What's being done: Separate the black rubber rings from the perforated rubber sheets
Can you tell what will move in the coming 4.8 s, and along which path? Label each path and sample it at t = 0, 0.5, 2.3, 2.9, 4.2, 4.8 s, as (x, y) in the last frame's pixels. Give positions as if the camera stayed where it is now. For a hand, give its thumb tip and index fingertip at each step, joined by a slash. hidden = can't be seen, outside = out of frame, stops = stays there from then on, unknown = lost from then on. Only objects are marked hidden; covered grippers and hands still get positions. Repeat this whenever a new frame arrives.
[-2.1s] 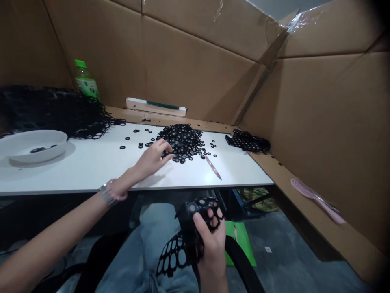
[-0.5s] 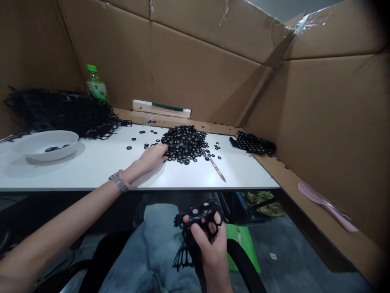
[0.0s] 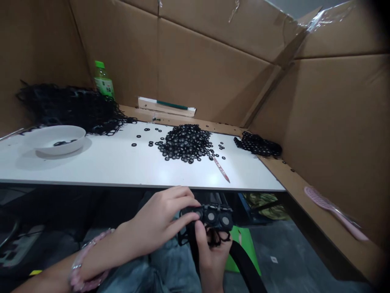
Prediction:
black perforated rubber sheet: (206, 221) (194, 236) (191, 223) (185, 223) (218, 169) (207, 172)
left hand: (196, 215)/(203, 210) (181, 221)/(187, 227) (189, 211)/(184, 216) (182, 216)/(179, 218) (174, 138)/(177, 141) (213, 164)/(209, 168)
right hand: (199, 222)/(207, 219) (213, 226)/(196, 223) (193, 221)/(198, 205) (191, 217)/(196, 213) (223, 167)/(217, 176) (214, 163)/(210, 169)

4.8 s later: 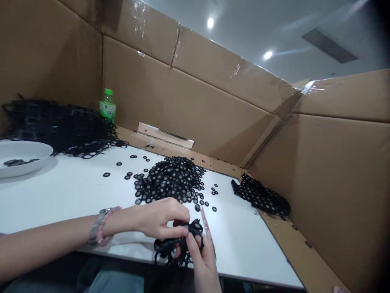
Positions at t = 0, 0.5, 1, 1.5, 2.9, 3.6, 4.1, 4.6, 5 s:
black perforated rubber sheet: (178, 246) (172, 249) (173, 245) (177, 248) outside outside outside outside outside
left hand: (189, 234)/(183, 236) (179, 237)/(187, 242) (174, 183)/(177, 180) (179, 243)/(191, 236) (154, 188)/(153, 187) (160, 201)/(145, 225) (156, 177)/(152, 182) outside outside
right hand: (190, 232)/(186, 238) (191, 224)/(185, 235) (190, 233)/(178, 228) (181, 252)/(168, 246) (176, 278)/(172, 261) (193, 272)/(187, 256) outside/(187, 274) outside/(182, 268) outside

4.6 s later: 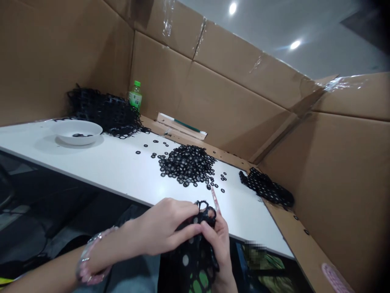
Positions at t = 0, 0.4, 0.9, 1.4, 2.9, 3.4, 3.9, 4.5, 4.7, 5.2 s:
black perforated rubber sheet: (194, 251) (195, 221) (186, 216) hidden (207, 218) (205, 219) (207, 219) (205, 222) (204, 223) (203, 219)
left hand: (202, 229)/(191, 231) (188, 221)/(188, 222) (187, 224)/(187, 236) unknown
right hand: (202, 222)/(202, 212) (199, 220)/(194, 225) (201, 213)/(194, 225) unknown

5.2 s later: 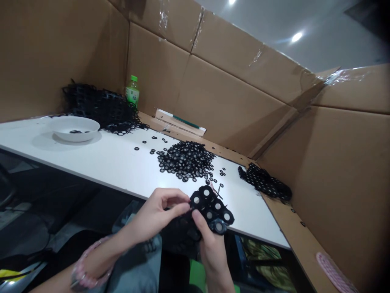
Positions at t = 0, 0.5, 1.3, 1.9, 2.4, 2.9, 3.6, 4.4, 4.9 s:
black perforated rubber sheet: (201, 212) (199, 209) (193, 221) (192, 231) (199, 219) (184, 189) (174, 171) (174, 189) (167, 184)
left hand: (191, 206)/(190, 207) (180, 153)/(180, 155) (195, 204)/(192, 207) (189, 217)/(195, 217) (188, 216)/(197, 218) (166, 133)/(166, 140) (170, 163)/(169, 160) (160, 177)/(163, 180) (155, 181)/(155, 194)
right hand: (196, 211)/(197, 196) (204, 203)/(211, 188) (201, 211)/(201, 195) (197, 213)/(193, 208) (194, 218)/(191, 222) (192, 185)/(184, 191) (171, 172)/(176, 171) (171, 187)/(173, 184) unknown

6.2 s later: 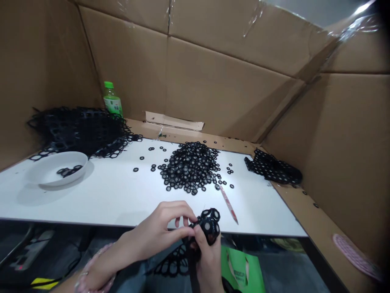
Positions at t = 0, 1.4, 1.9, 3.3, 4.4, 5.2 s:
black perforated rubber sheet: (198, 234) (195, 238) (194, 238) (179, 239) (185, 248) (197, 248)
left hand: (194, 226)/(196, 224) (196, 216)/(183, 228) (178, 190)/(173, 199) (174, 165)/(172, 174) (192, 205)/(191, 212) (178, 170)/(178, 171)
right hand: (197, 225)/(200, 222) (198, 231)/(199, 230) (208, 225)/(200, 236) (197, 238)/(187, 233) (197, 234)/(188, 240) (209, 226)/(206, 233)

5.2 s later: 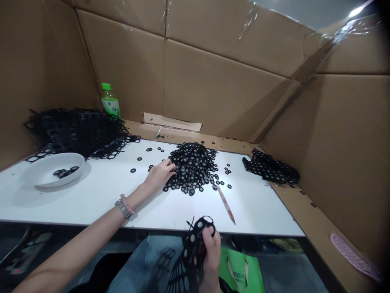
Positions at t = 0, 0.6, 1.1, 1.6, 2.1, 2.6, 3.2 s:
black perforated rubber sheet: (193, 248) (185, 243) (188, 246) (190, 250) (190, 240) (202, 245) (192, 246)
left hand: (175, 171)/(175, 172) (193, 222)/(180, 237) (179, 168)/(169, 174) (201, 236)/(181, 242) (186, 229)/(182, 239) (180, 166)/(177, 174) (197, 234)/(182, 237)
right hand: (204, 226)/(202, 233) (192, 235)/(191, 237) unknown

